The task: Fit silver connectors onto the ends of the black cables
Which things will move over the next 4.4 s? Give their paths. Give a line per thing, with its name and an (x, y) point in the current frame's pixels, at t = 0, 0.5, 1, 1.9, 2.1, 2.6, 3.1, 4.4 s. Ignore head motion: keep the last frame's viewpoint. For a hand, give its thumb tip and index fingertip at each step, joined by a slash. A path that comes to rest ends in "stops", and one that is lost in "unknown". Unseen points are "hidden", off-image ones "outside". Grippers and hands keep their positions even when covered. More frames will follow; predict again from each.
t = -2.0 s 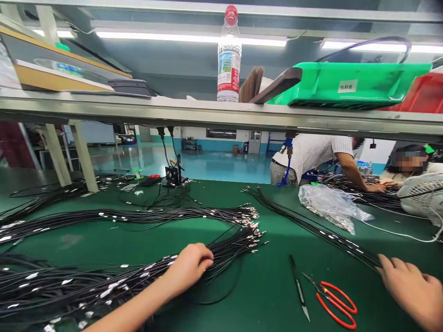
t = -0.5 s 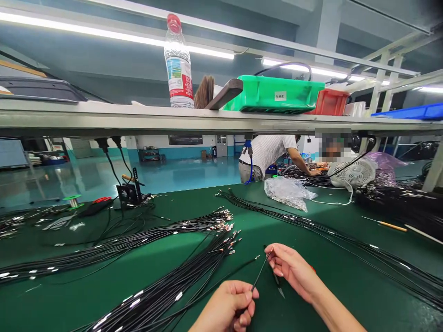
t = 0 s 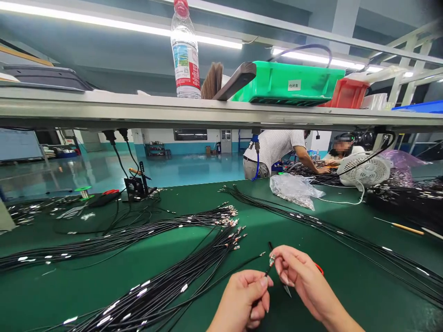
left hand: (272, 277)/(272, 287) (272, 279)/(273, 291) (277, 281)/(273, 273) (273, 280)/(273, 281) (273, 282)/(271, 282) (273, 283)/(274, 284) (273, 280)/(273, 284) (272, 280)/(270, 277)
right hand: (278, 251)/(270, 261) (276, 255)/(277, 267) (274, 260)/(284, 276) (276, 266)/(286, 290) (274, 271)/(286, 295) (275, 270)/(284, 292) (276, 270)/(282, 293) (277, 269)/(274, 282)

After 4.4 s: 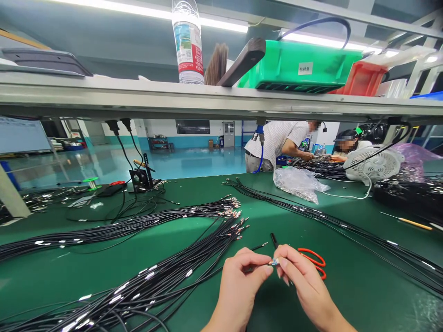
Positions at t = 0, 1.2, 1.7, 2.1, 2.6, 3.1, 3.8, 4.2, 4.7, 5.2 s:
black cable with silver connector: (269, 264) (270, 266) (289, 317) hidden hidden hidden hidden hidden hidden hidden
black cable with silver connector: (218, 270) (218, 270) (218, 270) (218, 270) (249, 259) (271, 268) (276, 268) stops
left hand: (274, 268)/(273, 264) (275, 265)/(271, 280) (289, 322)/(290, 326) unknown
right hand: (280, 257)/(276, 269) (277, 258)/(288, 279) (289, 239)/(295, 252) (271, 269)/(265, 267) (275, 250)/(275, 255) (274, 248)/(271, 252) (277, 251)/(289, 278) (276, 255)/(288, 281) (277, 251)/(289, 277) (276, 253)/(285, 277)

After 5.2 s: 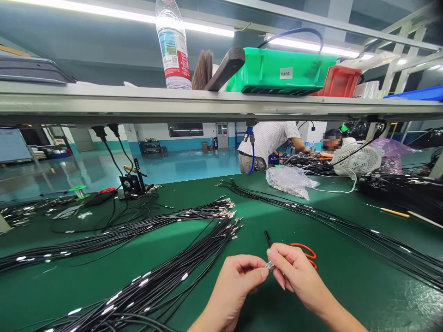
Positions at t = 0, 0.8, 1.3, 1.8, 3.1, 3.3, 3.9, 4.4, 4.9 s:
black cable with silver connector: (267, 267) (265, 265) (265, 286) hidden hidden hidden hidden hidden hidden
black cable with silver connector: hidden hidden hidden hidden (246, 248) (257, 255) (263, 259) (265, 262) (264, 264)
left hand: (273, 271)/(270, 276) (267, 268)/(265, 277) (261, 294)/(270, 290) (261, 308)/(270, 312) (239, 257)/(244, 258) (253, 272)/(257, 264) (267, 258)/(263, 270) (271, 263)/(269, 268) (269, 266)/(271, 280)
right hand: (267, 249)/(276, 273) (266, 250)/(277, 273) (272, 243)/(280, 255) (261, 295)/(259, 304) (270, 235)/(267, 230) (278, 233)/(274, 235) (272, 247)/(275, 259) (270, 250)/(275, 264) (267, 253)/(276, 269)

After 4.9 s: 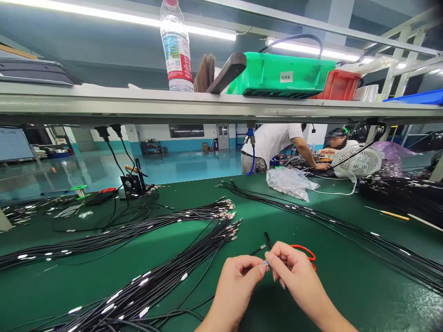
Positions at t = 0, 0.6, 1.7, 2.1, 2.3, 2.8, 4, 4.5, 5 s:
left hand: (268, 266)/(270, 281) (269, 267)/(271, 279) (261, 262)/(263, 263) (261, 266)/(263, 260) (261, 267)/(265, 266) (266, 265)/(267, 274) (265, 271)/(270, 276) (265, 272)/(270, 280) (256, 283)/(265, 279)
right hand: (266, 253)/(275, 270) (269, 254)/(276, 272) (266, 255)/(265, 262) (267, 255)/(266, 262) (269, 259)/(271, 269) (270, 257)/(277, 276) (269, 259)/(278, 277) (268, 258)/(278, 278) (278, 249)/(285, 259)

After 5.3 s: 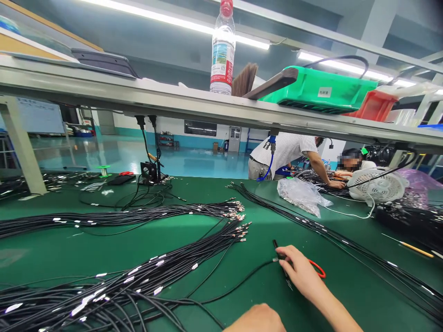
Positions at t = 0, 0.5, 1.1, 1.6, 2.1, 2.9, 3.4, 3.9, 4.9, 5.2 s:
black cable with silver connector: (272, 278) (272, 296) (272, 296) (272, 296) (272, 296) (272, 296) hidden hidden hidden hidden
black cable with silver connector: (253, 275) (269, 256) (285, 261) (286, 263) (289, 266) (270, 261) hidden hidden (292, 320) (292, 320)
black cable with silver connector: hidden hidden hidden hidden hidden hidden hidden (254, 251) (278, 261) (280, 265)
left hand: outside (265, 281)/(270, 259) (274, 263)/(278, 270) (280, 270)/(284, 268) (285, 270)/(288, 276) (261, 275)/(268, 268) (247, 290)/(250, 283) (248, 255)/(249, 260) (275, 258)/(278, 271) (279, 258)/(275, 277)
right hand: (282, 261)/(277, 256) (278, 258)/(280, 265) (287, 253)/(295, 279) (288, 256)/(295, 281) (287, 258)/(296, 284) (289, 247)/(294, 266) unknown

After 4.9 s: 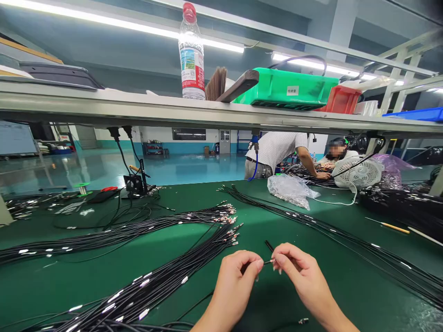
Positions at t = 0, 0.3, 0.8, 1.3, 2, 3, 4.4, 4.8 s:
black cable with silver connector: (265, 264) (267, 268) (271, 272) (271, 275) (271, 275) (271, 274) hidden hidden
black cable with silver connector: hidden hidden hidden hidden hidden hidden (235, 272) (250, 272)
left hand: (262, 261)/(265, 274) (265, 261)/(263, 281) (275, 271)/(277, 279) (281, 277)/(278, 286) (279, 276)/(276, 289) (276, 277)/(278, 288) (226, 278)/(230, 272) (246, 278)/(249, 279)
right hand: (275, 254)/(275, 265) (277, 254)/(282, 279) (277, 257)/(285, 282) (275, 259)/(283, 285) (275, 260)/(281, 285) (276, 259)/(282, 282) outside (264, 270)/(260, 269)

